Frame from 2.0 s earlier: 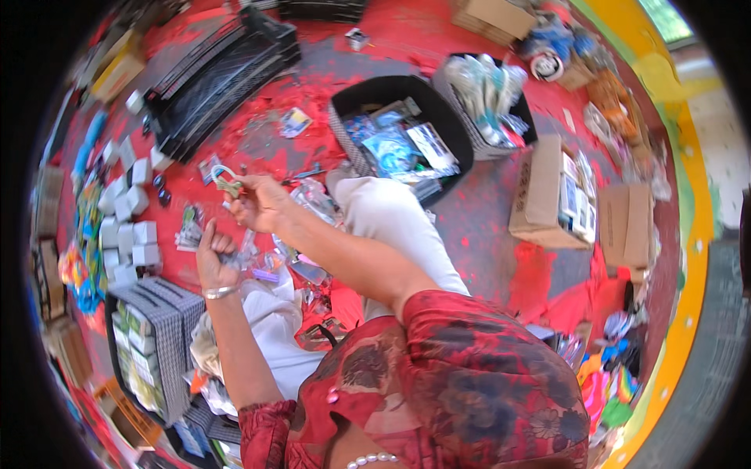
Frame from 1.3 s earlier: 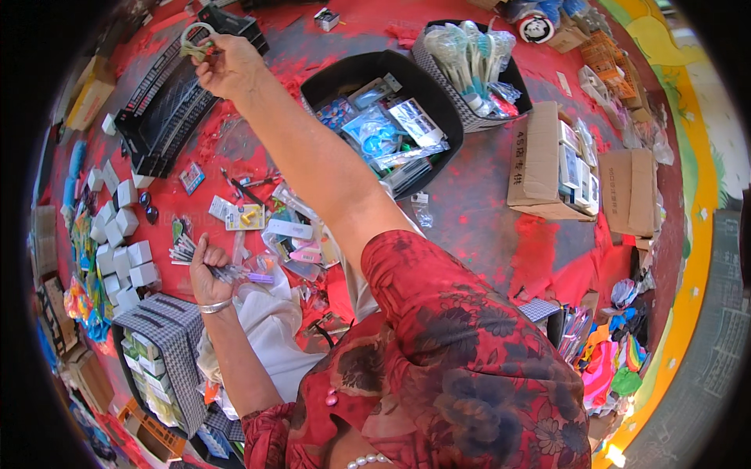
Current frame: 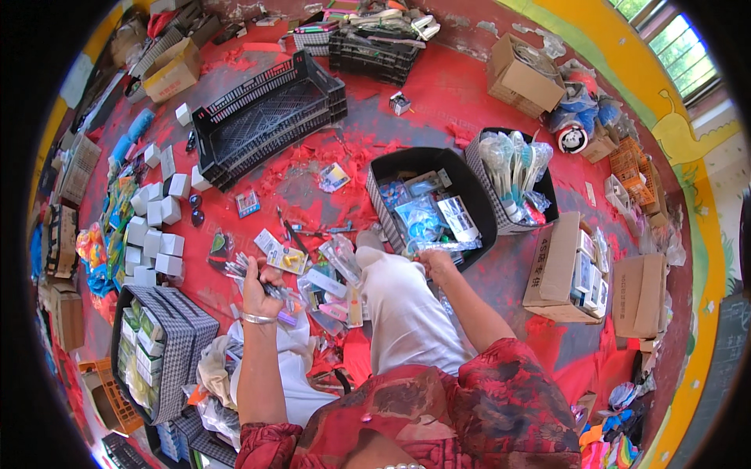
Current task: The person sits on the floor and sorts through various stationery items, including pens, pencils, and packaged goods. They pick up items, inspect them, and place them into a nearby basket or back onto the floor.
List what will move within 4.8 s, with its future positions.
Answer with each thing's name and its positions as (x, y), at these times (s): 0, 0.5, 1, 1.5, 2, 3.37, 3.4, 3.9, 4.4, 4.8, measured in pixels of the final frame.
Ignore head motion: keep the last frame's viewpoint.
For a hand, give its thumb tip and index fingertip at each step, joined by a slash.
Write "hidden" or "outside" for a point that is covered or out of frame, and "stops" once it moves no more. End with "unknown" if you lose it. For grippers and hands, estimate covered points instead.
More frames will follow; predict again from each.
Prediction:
bundle of pen refills: (261, 287) (262, 284) (258, 271) (256, 280) (262, 275) (209, 272) (208, 271) (212, 278) (204, 288) (203, 290)
left hand: (250, 256)/(261, 260) (256, 258)/(265, 263) (264, 257)/(271, 245) (265, 270)/(276, 277) (261, 263)/(266, 257) (190, 265)/(199, 258) (190, 266)/(200, 258) (202, 266)/(204, 274) (191, 275)/(195, 278) (191, 276)/(195, 281)
right hand: (419, 254)/(417, 255) (429, 35)/(420, 42) (282, 177)/(278, 192) (239, 270)/(246, 282) (231, 255)/(242, 265) (246, 364)/(240, 363) (250, 379)/(238, 372) (270, 419)/(250, 409) (251, 390)/(243, 379) (271, 425)/(268, 419)

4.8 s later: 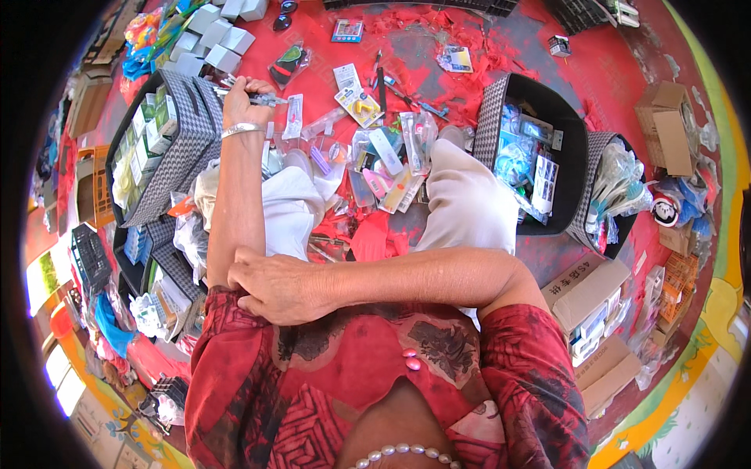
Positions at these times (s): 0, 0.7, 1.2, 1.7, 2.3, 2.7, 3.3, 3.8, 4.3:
bundle of pen refills: (249, 95) (245, 110) (235, 118) (237, 119) (244, 118) (246, 116) (247, 115) (241, 117) (236, 116)
pale blue flat case: (385, 151) (385, 151) (381, 144) (386, 139) (357, 196) stops
clear plastic stationery packet: (418, 140) (413, 144) (414, 133) stops
left hand: (242, 74)/(244, 81) (242, 80)/(252, 76) (230, 88)/(240, 81) (232, 90)/(242, 86) (240, 91)/(248, 86) (244, 92)/(251, 88) (246, 94)/(254, 89) (240, 94)/(247, 90) (235, 97)/(244, 92)
right hand: (247, 297)/(247, 286) (403, 131)/(409, 129) (388, 165)/(400, 155) (392, 158)/(406, 150) (364, 144)/(362, 140) (392, 159)/(394, 158) (371, 144)/(373, 146) (416, 108)/(424, 103) (347, 160)/(352, 159)

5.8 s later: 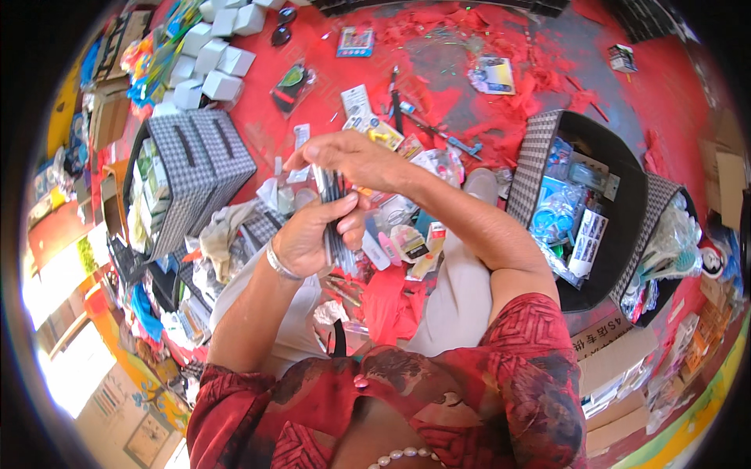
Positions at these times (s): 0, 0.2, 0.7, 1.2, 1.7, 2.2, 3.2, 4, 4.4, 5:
bundle of pen refills: (334, 217) (333, 217) (317, 207) (323, 198) (317, 182) (304, 173) (295, 154) (292, 169) (277, 173) (287, 180)
thin rubber band: hidden hidden hidden hidden hidden hidden hidden hidden (463, 61) (318, 167)
left hand: (349, 193)/(362, 204) (350, 195)/(360, 203) (333, 196)/(330, 214) (334, 197)/(341, 211) (330, 175)/(323, 202) (312, 151)/(307, 182) (306, 146)/(320, 148) (307, 153)/(320, 157) (290, 155)/(300, 155) (310, 166)/(315, 170)
right hand: (306, 153)/(296, 170) (305, 168)/(295, 180) (307, 185)/(290, 195) (295, 184)/(313, 187) (296, 145)/(287, 151) (410, 83)/(414, 88) (438, 79)/(440, 79) (439, 77)/(433, 73) (463, 60)/(461, 61) (322, 161)/(324, 163)

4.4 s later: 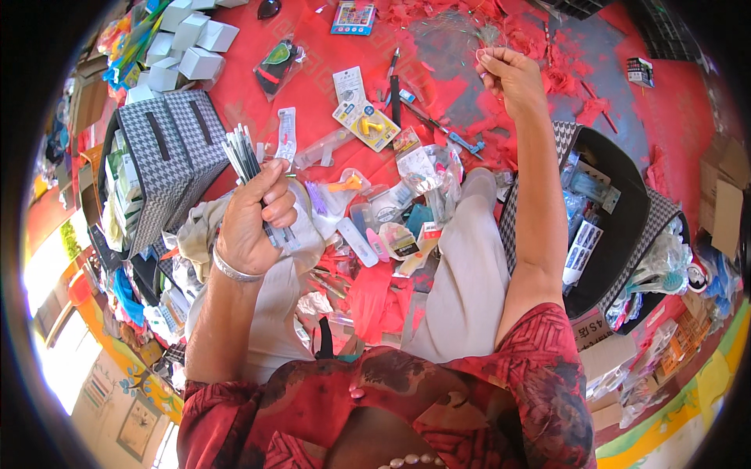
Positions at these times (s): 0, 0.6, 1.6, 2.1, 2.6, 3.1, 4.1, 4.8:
bundle of pen refills: (258, 185) (270, 192) (263, 186) (260, 183) (178, 199) (172, 210) (221, 282) (257, 260)
thin rubber band: (481, 56) (306, 178) hidden hidden hidden hidden (271, 292) (298, 272)
left hand: (273, 163)/(285, 163) (297, 176)/(302, 179) (295, 180)/(290, 187) (296, 174)/(300, 185) (183, 161)/(183, 168) (175, 176)/(178, 189) (246, 291)/(256, 294) (296, 282)/(298, 281)
right hand: (482, 55)/(479, 56) (312, 173)/(314, 174) (314, 173)/(319, 177) (379, 112)/(393, 114) (493, 68)/(495, 81) (517, 48)/(536, 42) (272, 278)/(300, 278) (304, 254)/(305, 269)

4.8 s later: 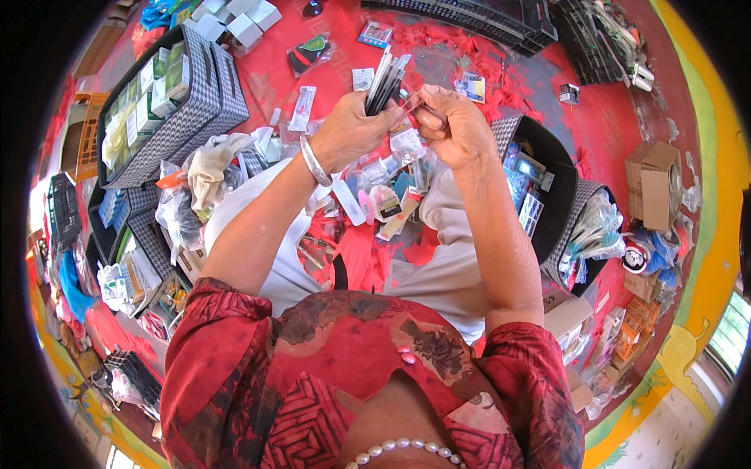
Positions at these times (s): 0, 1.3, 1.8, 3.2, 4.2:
bundle of pen refills: (375, 100) (378, 113) (388, 138) (370, 107) (389, 94)
thin rubber band: (410, 104) (449, 90) (426, 122) (386, 96) (399, 89)
left hand: (403, 112)/(394, 121) (397, 127)/(385, 136) (398, 163)/(395, 165) (389, 131)/(385, 131) (401, 107)/(399, 94)
right hand: (426, 88)/(421, 97) (432, 111)/(429, 75) (423, 163)/(408, 89) (405, 110)/(408, 115) (404, 107)/(401, 115)

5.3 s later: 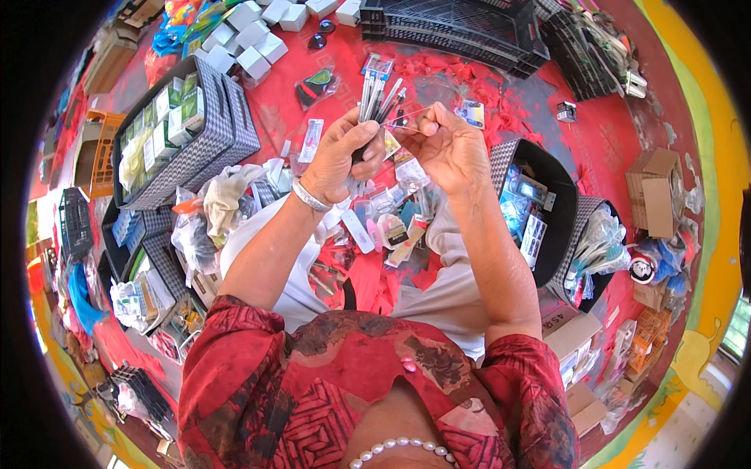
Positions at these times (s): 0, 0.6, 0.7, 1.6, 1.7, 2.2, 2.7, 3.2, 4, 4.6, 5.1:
bundle of pen refills: (367, 121) (390, 135) (390, 136) (399, 149) (397, 148) (401, 153) (392, 143) (378, 130) (396, 138) (392, 140) (388, 141)
thin rubber band: (405, 120) (404, 142) (404, 146) (425, 138) (422, 137) hidden hidden hidden (399, 131) (394, 129) (388, 136)
left hand: (370, 121)/(378, 124) (403, 146)/(404, 140) (403, 150)/(403, 142) (384, 161)/(390, 146) (381, 161)/(388, 144) (386, 163)/(389, 152) (385, 155)/(383, 144) (374, 144)/(370, 134) (399, 154)/(396, 125) (403, 152)/(402, 158) (400, 154)/(395, 168)
right hand: (441, 104)/(435, 116) (421, 106)/(420, 113) (419, 110)/(420, 118) (429, 129)/(427, 131) (427, 127)/(427, 132) (427, 136)/(430, 140) (402, 134)/(407, 140) (403, 154)/(393, 139) (409, 132)/(406, 136) (411, 130)/(415, 124) (400, 154)/(402, 148)

